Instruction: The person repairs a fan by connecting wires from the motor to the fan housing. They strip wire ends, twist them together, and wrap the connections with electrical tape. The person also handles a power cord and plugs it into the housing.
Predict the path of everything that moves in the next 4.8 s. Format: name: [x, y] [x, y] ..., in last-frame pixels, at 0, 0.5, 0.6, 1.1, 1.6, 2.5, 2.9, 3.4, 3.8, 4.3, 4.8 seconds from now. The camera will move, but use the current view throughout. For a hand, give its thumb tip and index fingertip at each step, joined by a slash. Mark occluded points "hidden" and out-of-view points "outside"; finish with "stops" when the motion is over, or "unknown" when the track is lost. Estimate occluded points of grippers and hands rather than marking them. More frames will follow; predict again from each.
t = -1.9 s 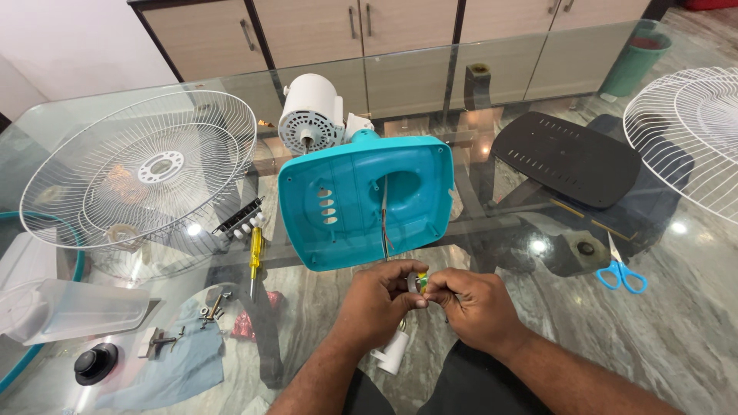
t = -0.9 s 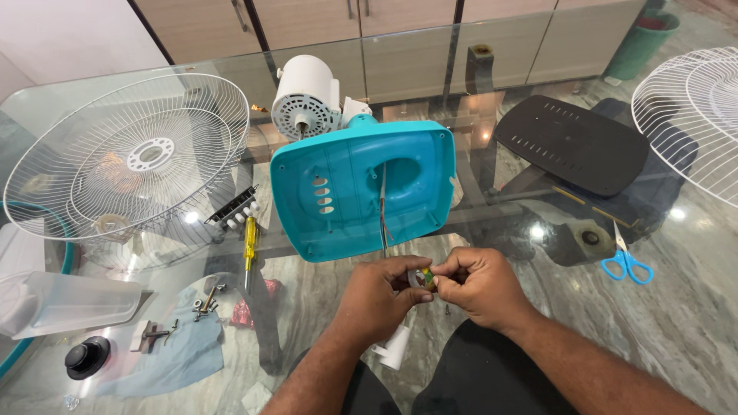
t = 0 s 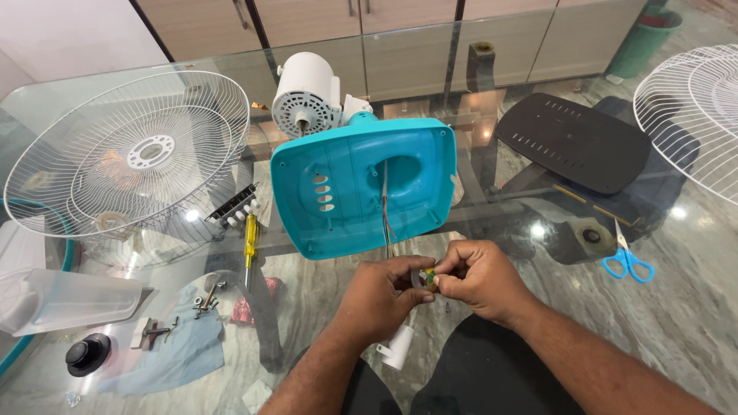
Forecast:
small tape roll with yellow-green label: [424, 278] [426, 278] [423, 277] [425, 277] [427, 274] [434, 276] [441, 265] [439, 283] [439, 288] [435, 285] [436, 278]
left hand: [433, 299]/[432, 263] [432, 298]/[433, 262] [433, 297]/[431, 260] [434, 298]/[431, 262] [437, 296]/[427, 249] [434, 287]/[425, 251] [432, 285]/[422, 241] [424, 290]/[423, 278] [424, 296]/[422, 289] [419, 289]/[420, 287] [421, 285]/[419, 280]
right hand: [437, 281]/[441, 278] [439, 275]/[445, 262] [441, 274]/[446, 262] [442, 278]/[459, 262] [445, 274]/[446, 261] [438, 288]/[430, 275] [440, 282]/[429, 268] [442, 289]/[437, 294] [442, 291]/[442, 298] [444, 285]/[440, 297] [443, 273]/[440, 291]

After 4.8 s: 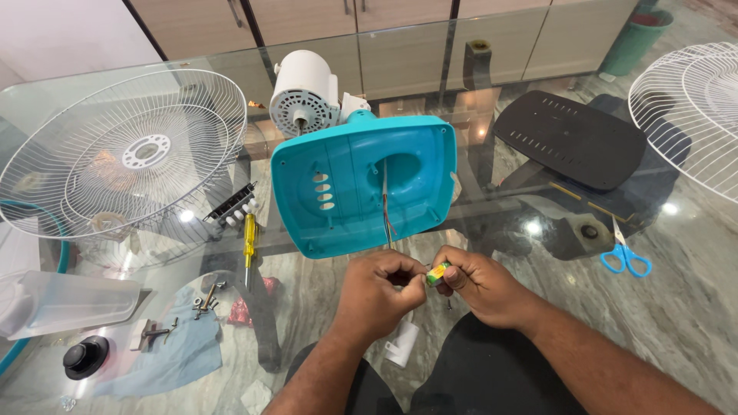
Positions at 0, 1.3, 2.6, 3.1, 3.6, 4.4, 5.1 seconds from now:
small tape roll with yellow-green label: [437, 273] [457, 271] [435, 261] [428, 255] [433, 252] [430, 253] [422, 241]
white cylindrical capacitor: [402, 344] [402, 343] [400, 333] [406, 334] [411, 331] [414, 337] [409, 337]
left hand: [422, 280]/[420, 276] [423, 280]/[417, 287] [400, 276]/[392, 261] [414, 271]/[411, 262] [428, 277]/[420, 263] [417, 265]/[413, 267] [424, 271]/[416, 270]
right hand: [444, 268]/[440, 286] [444, 288]/[459, 275] [434, 280]/[436, 265] [427, 273]/[431, 260] [424, 272]/[435, 262] [429, 275]/[426, 254] [417, 240]/[418, 252]

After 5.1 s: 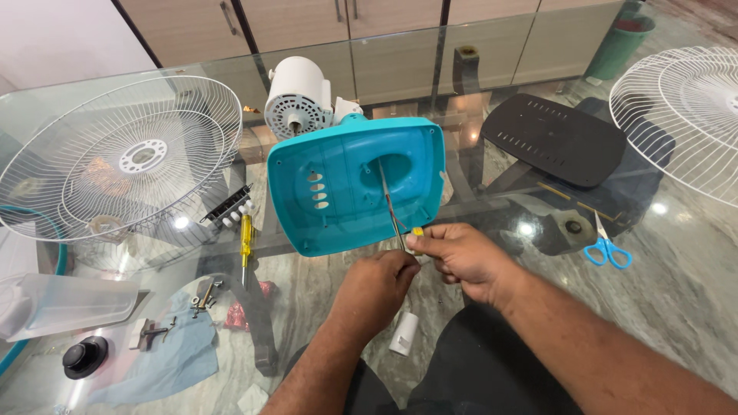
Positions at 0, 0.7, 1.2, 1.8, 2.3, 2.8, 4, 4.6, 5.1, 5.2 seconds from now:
small tape roll with yellow-green label: [416, 240] [421, 275] [422, 262] [426, 232] [420, 252] [410, 242] [420, 262] [414, 243] stops
white cylindrical capacitor: [404, 333] [407, 328] [416, 324] [420, 327] [423, 328] [423, 329] [416, 327] [420, 325] stops
left hand: [418, 269]/[410, 268] [406, 257]/[406, 262] [412, 259]/[413, 265] [412, 263]/[407, 267] [417, 259]/[417, 264] [416, 263]/[417, 269] [406, 251]/[410, 257] [411, 254]/[413, 262] [406, 255]/[410, 260] [404, 252]/[411, 262]
right hand: [411, 238]/[412, 251] [424, 291]/[426, 300] [427, 283]/[427, 268] [437, 242]/[419, 238] [435, 251]/[424, 264] [424, 250]/[402, 247] [423, 251]/[416, 277] [425, 261]/[413, 240] [423, 249]/[407, 254] [422, 247]/[407, 256]

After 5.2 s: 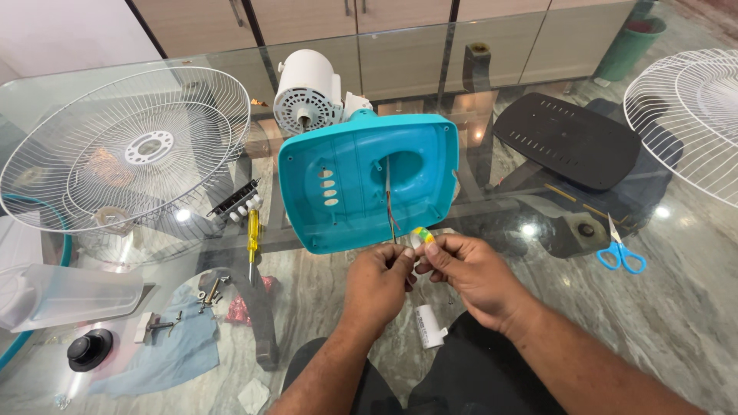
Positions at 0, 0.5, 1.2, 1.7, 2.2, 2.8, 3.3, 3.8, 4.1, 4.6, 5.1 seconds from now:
small tape roll with yellow-green label: [422, 239] [418, 262] [419, 270] [419, 247] [418, 240] [423, 240] [429, 243] [434, 253] [437, 255] [448, 268] [439, 268]
left hand: [410, 251]/[416, 261] [403, 241]/[414, 254] [410, 250]/[415, 252] [412, 255]/[415, 253] [417, 270]/[417, 267] [419, 263]/[419, 261] [418, 264]/[413, 264] [426, 269]/[417, 254] [414, 266]/[410, 265] [412, 270]/[407, 265] [410, 271]/[405, 261]
right hand: [429, 246]/[413, 255] [425, 258]/[419, 281] [416, 257]/[418, 272] [422, 258]/[416, 258] [421, 250]/[409, 249] [442, 238]/[433, 255] [446, 233]/[429, 248] [442, 240]/[428, 252] [442, 246]/[426, 240] [441, 264]/[432, 253] [602, 245]/[616, 232]

